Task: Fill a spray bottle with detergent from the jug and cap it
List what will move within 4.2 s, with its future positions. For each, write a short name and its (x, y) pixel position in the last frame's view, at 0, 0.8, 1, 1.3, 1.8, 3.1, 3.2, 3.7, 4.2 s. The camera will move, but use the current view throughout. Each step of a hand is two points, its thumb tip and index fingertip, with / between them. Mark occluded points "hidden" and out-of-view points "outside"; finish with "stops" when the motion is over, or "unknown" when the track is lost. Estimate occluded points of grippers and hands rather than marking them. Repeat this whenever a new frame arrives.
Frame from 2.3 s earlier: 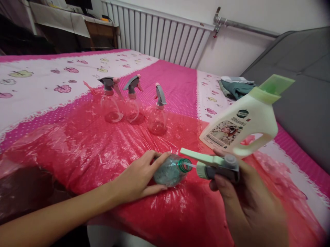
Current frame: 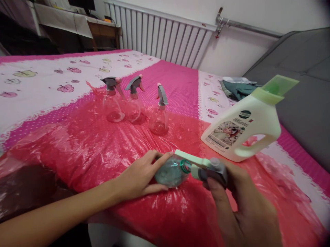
green translucent spray bottle: (170, 172) (171, 175) (171, 175) (173, 171) (177, 179) (176, 197) (178, 195) (174, 189) (174, 185)
grey and green trigger spray head: (210, 172) (211, 174) (210, 170) (211, 162) (235, 168) (230, 168) (235, 168) (225, 155) (221, 158)
left hand: (170, 191)/(175, 157) (170, 191)/(176, 158) (171, 190)/(177, 158) (174, 195)/(179, 154) (175, 206)/(182, 158) (178, 246)/(186, 171) (181, 243)/(186, 170) (178, 235)/(181, 164) (178, 227)/(179, 162)
right hand: (211, 178)/(206, 166) (212, 180)/(204, 168) (211, 176)/(207, 162) (209, 169)/(207, 154) (215, 171)/(220, 159) (212, 186)/(206, 172) (211, 179)/(208, 174) (211, 176)/(207, 155) (212, 172)/(204, 154)

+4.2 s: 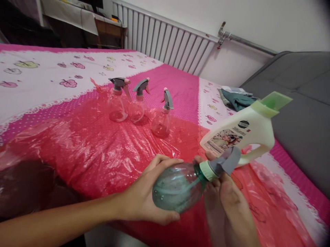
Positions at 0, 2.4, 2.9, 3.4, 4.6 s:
green translucent spray bottle: (178, 187) (182, 197) (178, 207) (188, 216) (187, 208)
grey and green trigger spray head: (225, 163) hidden (220, 160) (230, 167) (237, 167)
left hand: (181, 227)/(184, 165) (172, 224)/(184, 177) (164, 193)/(191, 202) (167, 245)/(203, 196) outside/(191, 180)

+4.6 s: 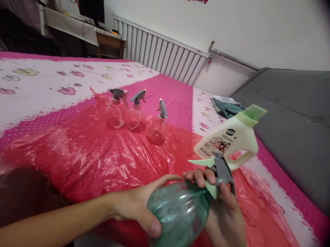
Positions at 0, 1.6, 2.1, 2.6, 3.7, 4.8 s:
green translucent spray bottle: (179, 211) hidden (232, 216) (201, 225) hidden (208, 187)
grey and green trigger spray head: (221, 172) hidden (288, 188) (245, 182) hidden (271, 195)
left hand: outside/(184, 185) (148, 161)/(149, 162) (147, 158)/(148, 159) (149, 162)/(150, 163) (145, 154)/(154, 148) (147, 159)/(156, 153)

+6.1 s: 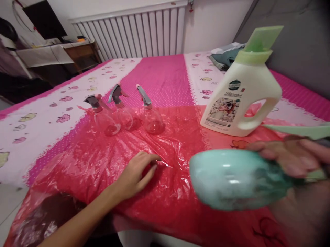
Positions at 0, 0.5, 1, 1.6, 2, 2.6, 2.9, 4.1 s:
green translucent spray bottle: (238, 179) (243, 213) (235, 204) (236, 196) (214, 189) (232, 207) (227, 188) (225, 181)
grey and green trigger spray head: (316, 136) (305, 141) (299, 140) (312, 143) outside (326, 146) (322, 165) (300, 153)
left hand: (154, 166)/(160, 163) (152, 163)/(158, 154) (152, 163)/(157, 154) (155, 165)/(161, 162) (186, 244)/(181, 169) (180, 210)/(184, 173) (176, 195)/(181, 175) (165, 194)/(180, 178)
right hand: (270, 149)/(292, 177) (269, 149)/(298, 178) (264, 148)/(287, 174) (272, 147)/(294, 183) (264, 160)/(285, 208) (265, 155)/(288, 200) (255, 153)/(280, 191) (258, 147)/(275, 175)

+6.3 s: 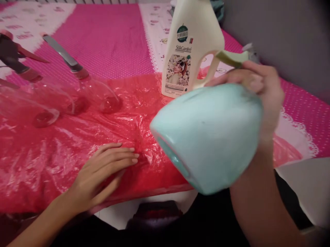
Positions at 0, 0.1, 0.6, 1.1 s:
green translucent spray bottle: hidden (195, 111) (194, 140) (171, 138)
grey and green trigger spray head: hidden (309, 83) (255, 61) (224, 85)
left hand: (117, 170)/(137, 163) (119, 169)/(135, 166) (110, 167)/(124, 168) (105, 166)/(118, 166)

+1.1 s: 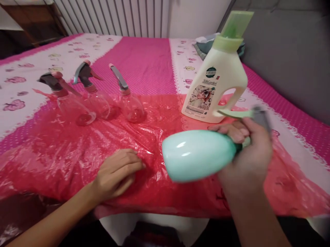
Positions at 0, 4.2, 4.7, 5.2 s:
green translucent spray bottle: (199, 155) (166, 187) hidden hidden
grey and green trigger spray head: (257, 120) (181, 131) hidden hidden
right hand: (236, 114)/(240, 137) (183, 135)/(188, 153) unknown

